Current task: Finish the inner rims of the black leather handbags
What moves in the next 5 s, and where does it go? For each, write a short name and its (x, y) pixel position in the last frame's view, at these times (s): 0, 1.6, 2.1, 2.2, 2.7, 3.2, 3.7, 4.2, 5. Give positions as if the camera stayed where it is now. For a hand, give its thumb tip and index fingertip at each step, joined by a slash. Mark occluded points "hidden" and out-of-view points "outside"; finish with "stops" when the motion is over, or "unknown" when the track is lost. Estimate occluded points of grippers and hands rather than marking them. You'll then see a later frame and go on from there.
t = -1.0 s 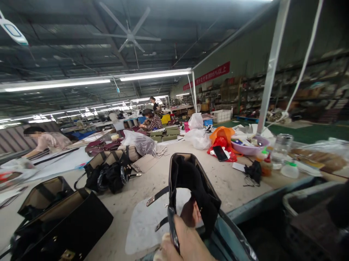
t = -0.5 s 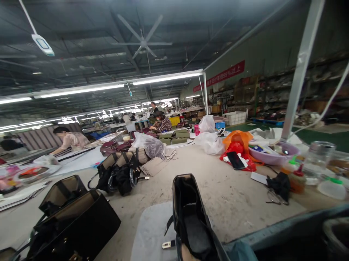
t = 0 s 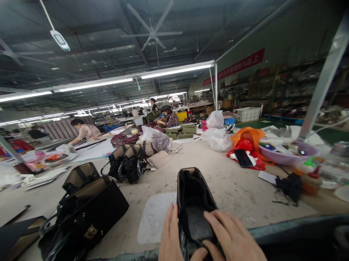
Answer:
black leather handbag: (195, 212) (198, 219) (198, 219) (198, 219) (198, 219) (198, 221) (198, 217) (199, 216) (201, 217)
left hand: (190, 246)/(172, 208) (179, 216)/(176, 201) (178, 213)/(177, 201) (177, 213)/(177, 201) (177, 211)/(176, 200) (177, 213)/(178, 201) stops
right hand: (213, 239)/(209, 210) (227, 245)/(224, 243) (181, 206)/(181, 203) (181, 204)/(183, 205) (181, 204)/(177, 202) (179, 210)/(177, 211) (177, 204)/(180, 209) (181, 209)/(177, 209) (181, 204)/(183, 211)

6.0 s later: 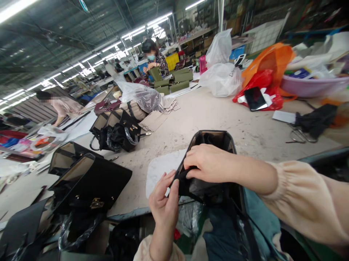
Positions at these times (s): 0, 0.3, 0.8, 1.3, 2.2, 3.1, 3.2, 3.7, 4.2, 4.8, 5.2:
black leather handbag: (210, 186) (210, 183) (208, 180) (207, 180) (206, 180) (203, 178) (204, 178) (204, 178) (204, 173) stops
left hand: (177, 182)/(178, 176) (176, 181)/(177, 176) (176, 181)/(177, 177) (176, 180)/(177, 176) (181, 173)/(181, 168) (177, 169)/(178, 170) (178, 169)/(178, 171) (180, 168)/(181, 169) (182, 160)/(179, 168) (183, 161)/(183, 169) (184, 161)/(183, 168)
right hand: (187, 175)/(189, 173) (186, 169)/(190, 168) (186, 163)/(192, 162) (184, 161)/(192, 160) (186, 160)/(187, 159) (187, 158)/(187, 155) (187, 158)/(187, 154) (188, 157)/(188, 156) (194, 152)/(190, 146) (192, 146)/(188, 143) (192, 147)/(190, 145)

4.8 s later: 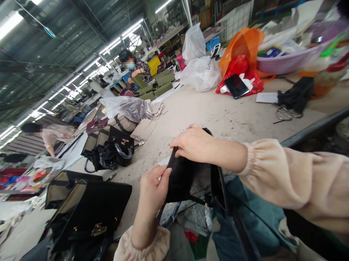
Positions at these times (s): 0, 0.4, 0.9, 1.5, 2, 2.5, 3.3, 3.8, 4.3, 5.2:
left hand: (170, 169)/(171, 178) (170, 169)/(171, 177) (172, 161)/(168, 171) (173, 159)/(167, 172) (174, 159)/(169, 170) (175, 149)/(171, 159) (179, 146)/(175, 153) (178, 143)/(174, 152) (182, 140)/(179, 147) (182, 133)/(180, 139)
right hand: (176, 152)/(173, 149) (176, 153)/(175, 150) (176, 153)/(176, 150) (179, 145)/(177, 143) (178, 145)/(180, 145) (182, 140)/(176, 133) (181, 138)/(185, 140) (185, 133)/(187, 134) (185, 132)/(188, 135) (223, 224)/(212, 177)

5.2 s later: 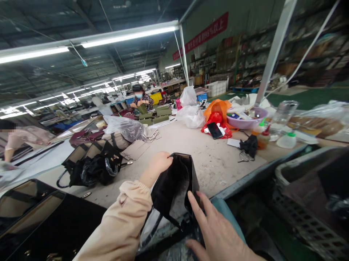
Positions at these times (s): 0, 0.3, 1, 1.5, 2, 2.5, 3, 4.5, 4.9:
black leather handbag: (174, 192) (180, 194) (180, 202) (183, 202) (186, 195) (184, 193) stops
left hand: (172, 158)/(170, 162) (171, 159)/(170, 165) (155, 180)/(153, 191) (157, 195)/(150, 212) (185, 175)/(182, 167) (188, 170)/(185, 169) (187, 166)/(184, 170) (186, 162)/(182, 167) (185, 163)/(182, 166)
right hand: (194, 237)/(190, 192) (225, 222)/(210, 184) (209, 187)/(199, 166) (204, 170)/(199, 165) (199, 169)/(194, 164) (198, 168)/(192, 164) (197, 166)/(194, 167) (192, 164)/(193, 167) (192, 164)/(195, 168)

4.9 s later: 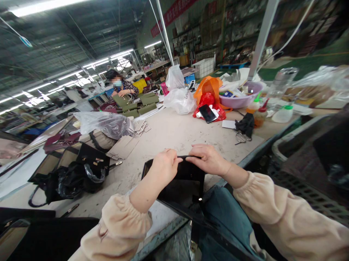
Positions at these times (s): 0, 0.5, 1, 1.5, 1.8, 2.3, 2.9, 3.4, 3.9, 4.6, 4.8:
left hand: (179, 159)/(176, 163) (179, 161)/(174, 164) (171, 158)/(167, 163) (170, 157)/(166, 163) (171, 159)/(165, 165) (166, 157)/(160, 166) (164, 157)/(160, 166) (165, 157)/(161, 165) (164, 156)/(161, 164) (157, 159)/(154, 167) (157, 157)/(153, 166)
right hand: (187, 159)/(191, 163) (185, 156)/(190, 159) (186, 155)/(190, 159) (181, 159)/(184, 158) (179, 157)/(185, 160) (180, 156)/(188, 159) (172, 158)/(180, 157) (185, 156)/(192, 157) (174, 158)/(176, 154) (168, 155)/(175, 155) (168, 156)/(174, 157)

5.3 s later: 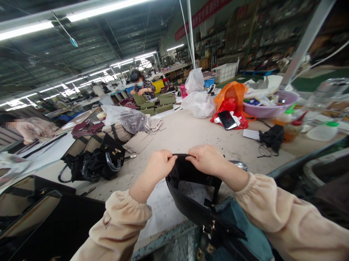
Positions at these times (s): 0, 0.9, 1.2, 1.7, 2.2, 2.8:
black leather handbag: (195, 199) (195, 199) (195, 198) (197, 192) (208, 192) (208, 191)
left hand: (176, 156)/(171, 164) (175, 156)/(171, 165) (177, 159)/(174, 164) (172, 159)/(177, 155) (193, 152)/(191, 155) (192, 149)/(188, 151)
right hand: (187, 157)/(193, 160) (179, 156)/(185, 158) (180, 156)/(185, 158) (185, 155)/(189, 156) (200, 153)/(205, 158) (199, 153)/(206, 159)

